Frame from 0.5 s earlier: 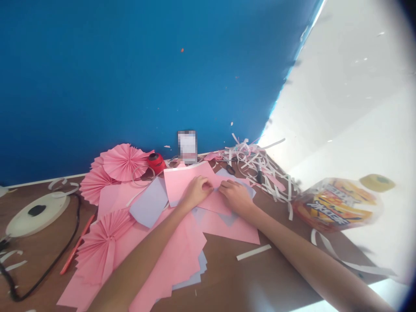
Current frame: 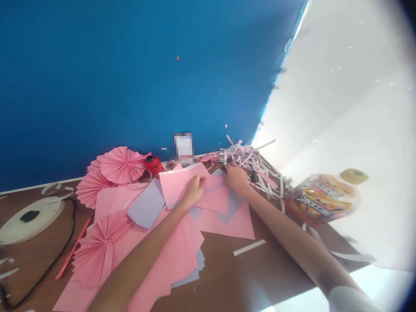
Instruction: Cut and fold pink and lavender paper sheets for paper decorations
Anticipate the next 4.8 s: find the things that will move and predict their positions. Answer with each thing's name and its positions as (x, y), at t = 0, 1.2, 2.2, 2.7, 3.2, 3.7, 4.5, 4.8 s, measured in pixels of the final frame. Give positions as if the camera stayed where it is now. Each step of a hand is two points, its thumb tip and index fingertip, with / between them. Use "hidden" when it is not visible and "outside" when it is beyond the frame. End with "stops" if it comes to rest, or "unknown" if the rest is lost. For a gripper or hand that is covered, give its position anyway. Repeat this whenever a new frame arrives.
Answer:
pink paper sheet with white and lavender edge strips: (192, 186) (192, 186) (187, 190) (200, 178) (208, 191) (209, 192) (199, 192) (200, 190)
black-handled scissors: (226, 166) (221, 151) (226, 158) (229, 147) (219, 153) (212, 157) (213, 161) (211, 168)
left hand: (202, 183)/(207, 180) (196, 186)/(204, 182) (183, 173)/(184, 173) (187, 172)/(189, 162) (184, 160)/(185, 162) (198, 167)/(200, 171) (194, 169)/(193, 166) (190, 170)/(189, 166)
right hand: (227, 171)/(226, 169) (227, 157)/(225, 159) (221, 164)/(222, 158) (220, 156)/(223, 150) (218, 166)/(218, 157) (213, 172)/(210, 162) (210, 166)/(210, 167) (211, 172)/(211, 174)

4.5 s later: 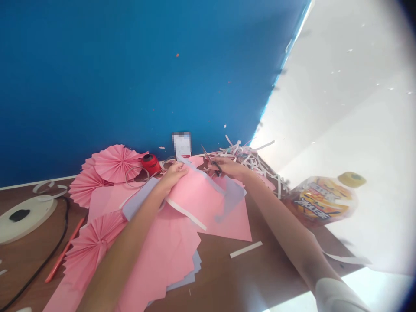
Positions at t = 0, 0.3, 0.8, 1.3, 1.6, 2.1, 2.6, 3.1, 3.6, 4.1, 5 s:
pink paper sheet with white and lavender edge strips: (196, 192) (198, 191) (206, 201) (206, 202) (207, 203) (209, 200) (210, 200) (209, 200) (209, 201) (211, 205) (211, 207)
black-handled scissors: (211, 161) (209, 168) (208, 170) (206, 173) (205, 174) (206, 173) (206, 173) (205, 174) (206, 174) (205, 174) (206, 170)
left hand: (192, 169)/(191, 166) (188, 170)/(187, 166) (197, 176)/(196, 176) (197, 176)/(194, 180) (197, 176)/(194, 180) (196, 175)/(194, 178) (196, 175)/(194, 178) (195, 174)/(191, 180) (194, 173)/(191, 180) (197, 175)/(195, 182) (198, 176)/(191, 185)
right hand: (208, 167)/(209, 167) (209, 173)/(209, 174) (208, 176)/(207, 172) (209, 181)/(206, 177) (210, 182)/(206, 178) (213, 181)/(206, 177) (212, 181)/(205, 177) (212, 182)/(204, 176) (212, 182)/(204, 177) (212, 182)/(204, 177) (207, 175)/(201, 170)

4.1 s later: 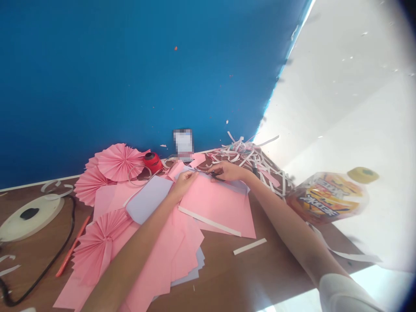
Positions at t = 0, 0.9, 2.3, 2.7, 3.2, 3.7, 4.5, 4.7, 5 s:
pink paper sheet with white and lavender edge strips: (213, 202) (213, 205) (212, 200) (210, 190) stops
black-handled scissors: (207, 172) (208, 167) (206, 163) (213, 155) (213, 172) (210, 171) stops
left hand: (198, 173)/(197, 180) (200, 174)/(193, 182) (198, 172)/(199, 173) (194, 167)/(195, 167) (198, 171)/(198, 174) stops
right hand: (214, 180)/(206, 175) (209, 172)/(203, 168) (207, 175)/(205, 169) (213, 166)/(211, 159) (221, 180)/(212, 177) (216, 181)/(209, 179) stops

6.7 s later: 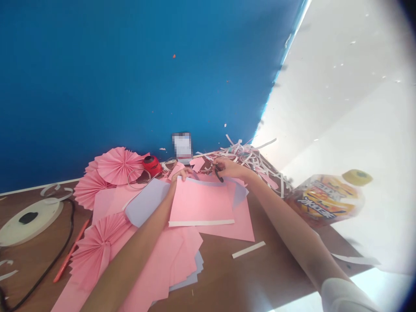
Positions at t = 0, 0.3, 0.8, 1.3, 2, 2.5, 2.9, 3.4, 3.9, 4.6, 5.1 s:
pink paper sheet with white and lavender edge strips: (203, 202) (204, 204) (206, 206) (206, 210) (206, 210) (214, 203) (218, 189) (208, 189) (210, 188) (217, 190) (216, 192)
black-handled scissors: (208, 170) (209, 170) (211, 164) (203, 171) (197, 170) (200, 164) (221, 142) (228, 150) (225, 151) (205, 158) (211, 156)
left hand: (189, 180)/(183, 183) (190, 177)/(184, 183) (195, 173)/(194, 169) (193, 171)/(193, 171) (189, 174)/(187, 174) unknown

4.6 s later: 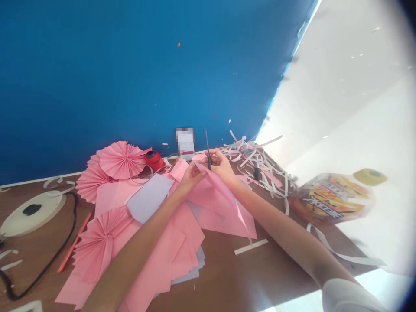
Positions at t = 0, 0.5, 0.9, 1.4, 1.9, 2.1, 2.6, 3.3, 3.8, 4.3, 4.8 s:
pink paper sheet with white and lavender edge strips: (220, 186) (219, 188) (219, 192) (220, 193) (220, 193) (220, 193) (219, 194) (223, 200) stops
black-handled scissors: (209, 153) (215, 152) (216, 163) (218, 166) (217, 166) (217, 166) (216, 167) (215, 169) stops
left hand: (207, 173)/(206, 163) (201, 169)/(201, 168) (200, 168)/(200, 171) (199, 168)/(199, 172) (199, 169)/(199, 172) (199, 168)/(197, 174) (197, 168)/(194, 176) (203, 171)/(202, 176) (204, 172)/(203, 177) (202, 170)/(205, 171) (200, 172)/(203, 175)
right hand: (203, 165)/(206, 154) (219, 165)/(213, 158) (224, 172)/(213, 168) (228, 174)/(216, 170) (226, 173)/(215, 171) (225, 174)/(214, 171) (226, 174)/(214, 171) (224, 175)/(213, 174) (220, 177)/(209, 175) (223, 177)/(212, 174) (224, 177)/(214, 176)

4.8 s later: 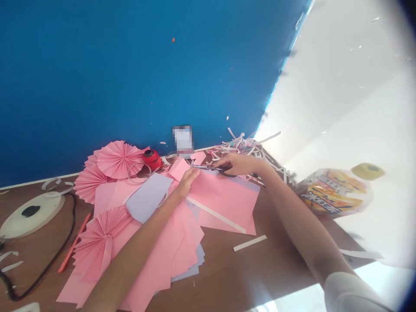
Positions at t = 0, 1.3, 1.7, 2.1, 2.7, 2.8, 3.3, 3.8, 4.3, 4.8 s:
pink paper sheet with white and lavender edge strips: (224, 199) (221, 203) (222, 203) (222, 202) (221, 202) (222, 202) (222, 202) (221, 203) (216, 179) (221, 183)
black-handled scissors: (213, 168) (210, 164) (212, 168) (217, 166) (213, 168) (213, 168) (212, 167) (205, 167) (225, 143) (227, 149)
left hand: (199, 170)/(201, 173) (196, 165)/(200, 165) (196, 165)/(197, 170) (196, 167)/(194, 158) (203, 173)/(204, 176) (203, 173)/(205, 175) (194, 167)/(192, 167) (191, 167)/(194, 167) (190, 165)/(197, 171) (197, 168)/(192, 179)
right hand: (223, 174)/(213, 174) (219, 168)/(210, 163) (219, 173)/(210, 162) (222, 173)/(214, 160) (219, 173)/(210, 167) (219, 173)/(209, 167) (217, 176)/(212, 169) (216, 176)/(209, 171) (224, 153)/(223, 147) (227, 159)/(225, 153)

